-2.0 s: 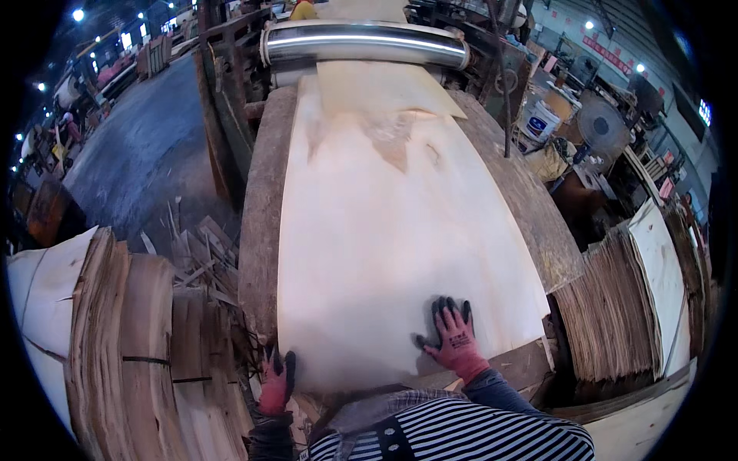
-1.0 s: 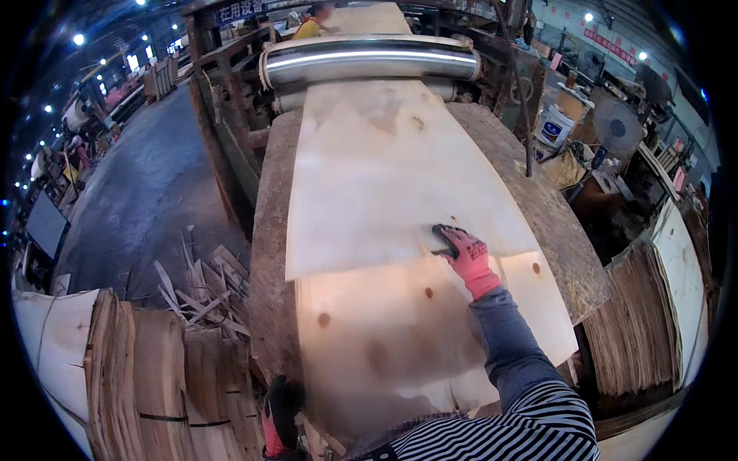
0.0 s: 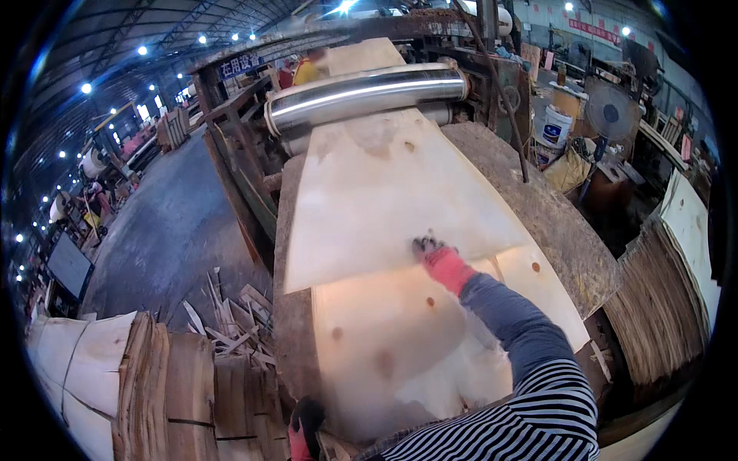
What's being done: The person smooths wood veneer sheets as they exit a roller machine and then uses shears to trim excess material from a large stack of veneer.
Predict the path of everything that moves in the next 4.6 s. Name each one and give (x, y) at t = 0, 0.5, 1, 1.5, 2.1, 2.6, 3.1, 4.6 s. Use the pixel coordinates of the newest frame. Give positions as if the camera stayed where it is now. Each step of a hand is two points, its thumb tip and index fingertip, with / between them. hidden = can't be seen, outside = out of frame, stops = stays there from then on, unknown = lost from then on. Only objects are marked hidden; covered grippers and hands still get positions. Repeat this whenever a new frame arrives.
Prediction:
pale veneer sheet with brown patch: (386, 184) (411, 281) (423, 297) (421, 271) (392, 193) (421, 223) (414, 166) hidden
pale veneer sheet with round knots: (409, 340) (409, 340) (409, 340) (409, 340) (409, 340) (409, 340) (409, 340) (400, 271)
left hand: (302, 409)/(308, 395) (305, 433)/(330, 421) (340, 456)/(353, 449) (304, 422)/(309, 405) (299, 392)/(300, 381) (340, 362)/(358, 347) (353, 233)/(356, 235) (308, 409)/(333, 399)
right hand: (430, 270)/(421, 252) (468, 424)/(460, 402) (483, 437)/(477, 416) (479, 404)/(466, 379) (400, 273)/(389, 259) (504, 310)/(487, 297) (464, 213)/(455, 195) (498, 357)/(487, 328)

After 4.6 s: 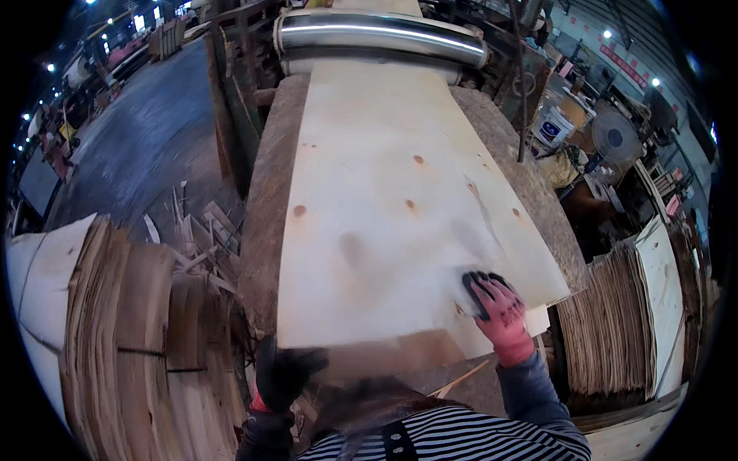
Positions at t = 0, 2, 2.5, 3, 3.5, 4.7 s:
plain pale veneer sheet: (398, 355) (385, 123) (375, 76) (375, 76) hidden hidden
pale veneer sheet with small knot: hidden (398, 289) (398, 289) (411, 231) (398, 182) (389, 70)
left hand: (272, 344)/(300, 335) (328, 354)/(292, 331) (315, 353)/(287, 332) (371, 375)/(373, 359) (307, 353)/(286, 331) (291, 343)/(273, 327)
right hand: (475, 316)/(472, 282) (430, 232)/(426, 203) (386, 229)/(393, 199) (447, 380)/(465, 343) (435, 313)/(433, 279) (426, 314)/(443, 286)

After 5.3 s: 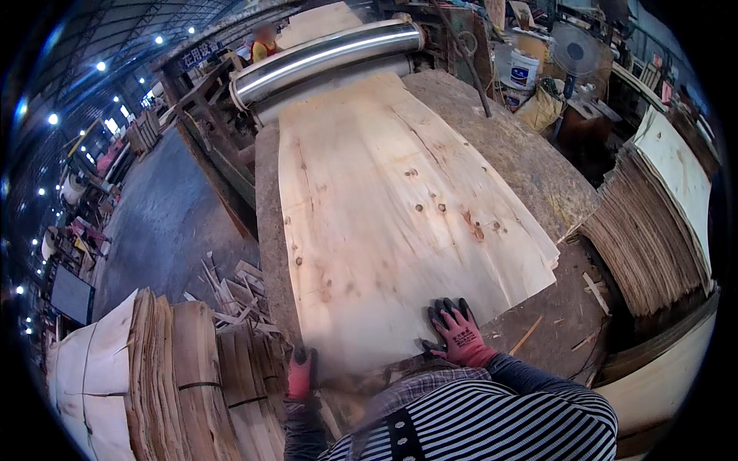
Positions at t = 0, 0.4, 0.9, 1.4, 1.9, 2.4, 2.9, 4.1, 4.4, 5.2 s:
knotty veneer sheet: (386, 213) (388, 209) (377, 164) (355, 118) (332, 89) hidden hidden hidden hidden hidden
streaked veneer sheet with small knots: hidden hidden (376, 197) (376, 197) (376, 197) (376, 197) (382, 187) (325, 88) (325, 88) hidden
veneer sheet with dark knot cluster: hidden hidden hidden hidden hidden hidden hidden (387, 218) (388, 202) (375, 177)
left hand: (309, 350)/(304, 344) (303, 345)/(304, 339) (304, 327)/(297, 314) (303, 343)/(301, 337) (336, 347)/(316, 341) (333, 340)/(312, 334) (327, 357)/(318, 338) (332, 369)/(325, 350) (334, 361)/(323, 338) (305, 334)/(304, 323)
right hand: (431, 352)/(434, 319) (436, 351)/(436, 316) (437, 280)/(429, 247) (387, 186)/(390, 165) (446, 291)/(451, 261) (445, 295)/(451, 265) (461, 320)/(451, 288) (401, 229)/(398, 199) (452, 326)/(453, 286) (464, 283)/(451, 253)

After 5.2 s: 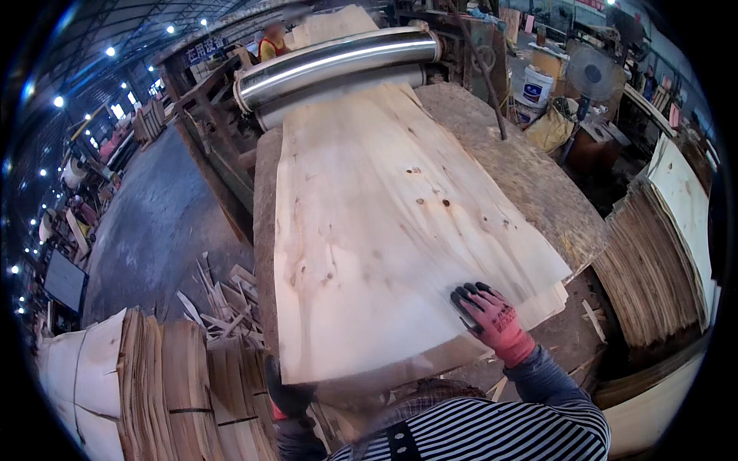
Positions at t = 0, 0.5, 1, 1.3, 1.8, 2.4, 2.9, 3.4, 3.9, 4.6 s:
veneer sheet with dark knot cluster: (386, 225) (364, 133) (336, 99) (336, 99) hidden hidden hidden hidden hidden hidden
veneer sheet with scattered knots: hidden (382, 230) (382, 230) (382, 250) (392, 243) (374, 149) (346, 111) hidden hidden hidden
veneer sheet with long brown streak: hidden hidden hidden hidden hidden (398, 233) (398, 233) (404, 256) (397, 228) (401, 209)
left hand: (298, 371)/(297, 357) (299, 367)/(307, 361) (324, 375)/(305, 366) (317, 378)/(311, 356) (298, 388)/(287, 364) (294, 377)/(302, 362) (340, 374)/(315, 365) (306, 378)/(308, 370) (305, 367)/(304, 355) (348, 385)/(326, 368)
right hand: (469, 328)/(459, 299) (397, 207)/(396, 184) (449, 310)/(457, 274) (442, 382)/(445, 342) (455, 362)/(452, 330) (395, 218)/(392, 198) (442, 300)/(449, 264) (442, 388)/(447, 353) (458, 360)/(450, 333) (451, 358)/(454, 323)

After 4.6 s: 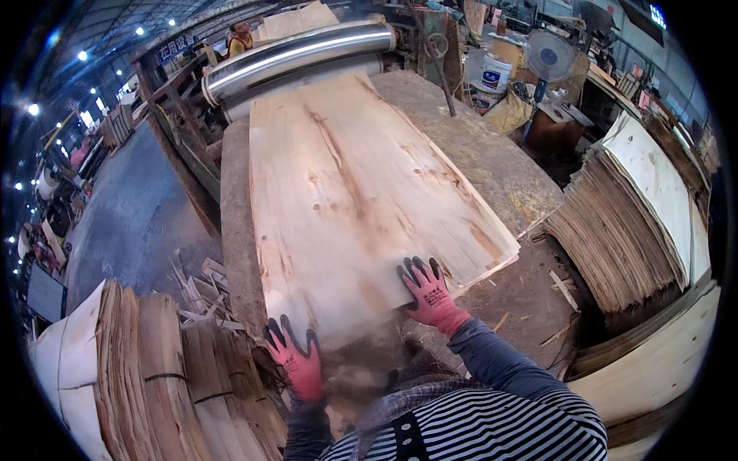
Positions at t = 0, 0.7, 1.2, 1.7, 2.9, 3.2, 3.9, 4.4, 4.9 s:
left hand: (307, 338)/(283, 320) (496, 264)/(491, 241) (529, 184)/(518, 166) (489, 163)/(477, 149) (506, 172)/(491, 155) (510, 162)/(494, 151) (567, 285)/(550, 282) (541, 330)/(529, 343) (514, 337)/(508, 351)
right hand: (405, 309)/(402, 272) (537, 298)/(542, 278) (567, 266)/(570, 256) (557, 229)/(553, 226) (522, 241)/(517, 246) (532, 210)/(525, 214) (545, 272)/(531, 261) (453, 322)/(444, 311) (388, 307)/(379, 302)

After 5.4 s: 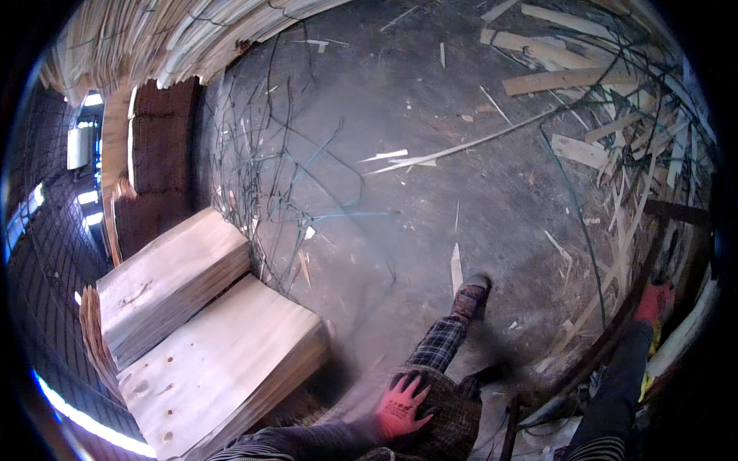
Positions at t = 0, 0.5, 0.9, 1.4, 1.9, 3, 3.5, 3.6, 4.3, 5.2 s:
red-handled shears: hidden hidden (402, 343) (95, 363) hidden hidden hidden hidden hidden hidden
left hand: (431, 414)/(429, 383) (437, 412)/(433, 385) (388, 397)/(410, 383) unknown
right hand: (656, 284)/(667, 277) (638, 325)/(649, 317) (422, 430)/(468, 387) (194, 451)/(127, 371) unknown

